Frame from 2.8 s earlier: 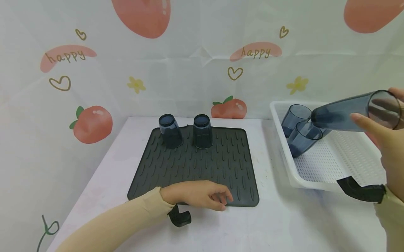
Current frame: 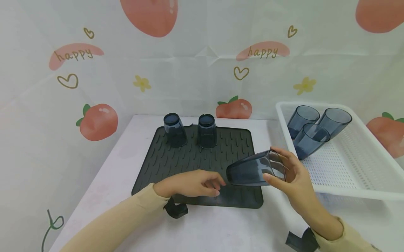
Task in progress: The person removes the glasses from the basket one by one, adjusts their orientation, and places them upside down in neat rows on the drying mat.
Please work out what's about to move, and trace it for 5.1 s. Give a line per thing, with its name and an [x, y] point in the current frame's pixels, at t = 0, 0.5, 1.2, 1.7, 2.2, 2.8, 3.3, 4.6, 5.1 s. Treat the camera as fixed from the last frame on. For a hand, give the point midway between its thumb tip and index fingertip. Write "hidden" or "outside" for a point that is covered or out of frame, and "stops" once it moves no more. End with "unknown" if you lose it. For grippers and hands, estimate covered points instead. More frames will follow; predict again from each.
blue translucent glass: [255, 169] [255, 168] [255, 169] [252, 169] [251, 169] [248, 169] [246, 168] [231, 170] [229, 166]
left hand: [220, 192] [222, 172] [232, 170] [236, 173] [237, 173] [234, 171] [229, 168] [224, 161] [224, 158]
right hand: [267, 162] [270, 162] [269, 163] [267, 163] [268, 162] [266, 162] [264, 166] [251, 189] [251, 195]

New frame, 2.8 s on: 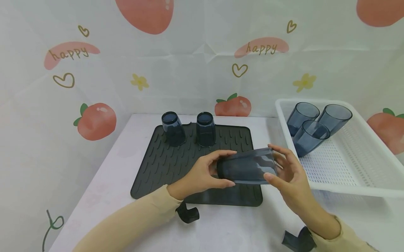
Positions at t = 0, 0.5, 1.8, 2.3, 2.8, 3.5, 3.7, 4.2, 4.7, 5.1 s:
blue translucent glass: [247, 167] [245, 166] [230, 169] [228, 165] [226, 163] [226, 160] [227, 156] [233, 143] [239, 126] [238, 120]
left hand: [232, 170] [227, 166] [223, 160] [222, 156] [221, 155] [223, 151] [225, 148] [234, 135] [241, 115] [240, 109]
right hand: [266, 160] [263, 164] [250, 188] [250, 193] [251, 195] stops

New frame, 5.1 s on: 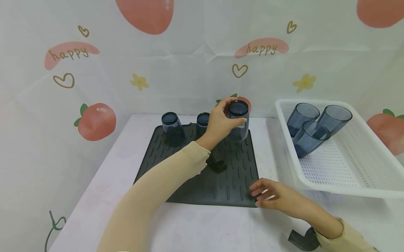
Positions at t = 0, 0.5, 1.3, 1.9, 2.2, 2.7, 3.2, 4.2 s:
blue translucent glass: [238, 120] [238, 124] [235, 128] stops
left hand: [240, 109] [240, 113] [237, 117] stops

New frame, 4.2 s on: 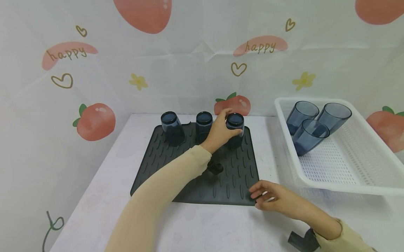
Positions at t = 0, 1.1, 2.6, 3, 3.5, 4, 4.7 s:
left hand: [236, 119] [233, 122] [230, 196] stops

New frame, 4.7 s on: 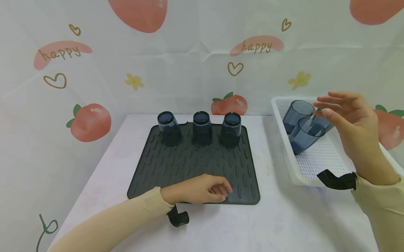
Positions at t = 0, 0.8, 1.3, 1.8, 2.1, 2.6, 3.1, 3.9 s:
right hand: [326, 103] [316, 109] [312, 114] [312, 118] [311, 121] [308, 123] [304, 126] [300, 128]

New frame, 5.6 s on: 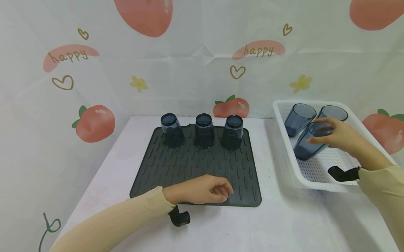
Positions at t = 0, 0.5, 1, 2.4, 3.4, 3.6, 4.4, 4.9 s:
blue translucent glass: [312, 141] [318, 130] [323, 119] [288, 131] [259, 157] [257, 161] [252, 168] [250, 168]
left hand: [228, 199] [228, 199] [227, 199] [227, 199] [224, 197] [222, 194] [219, 168] [228, 171]
right hand: [310, 131] [320, 117] [330, 109] [305, 127] [273, 154] [271, 159] [265, 165] [264, 165]

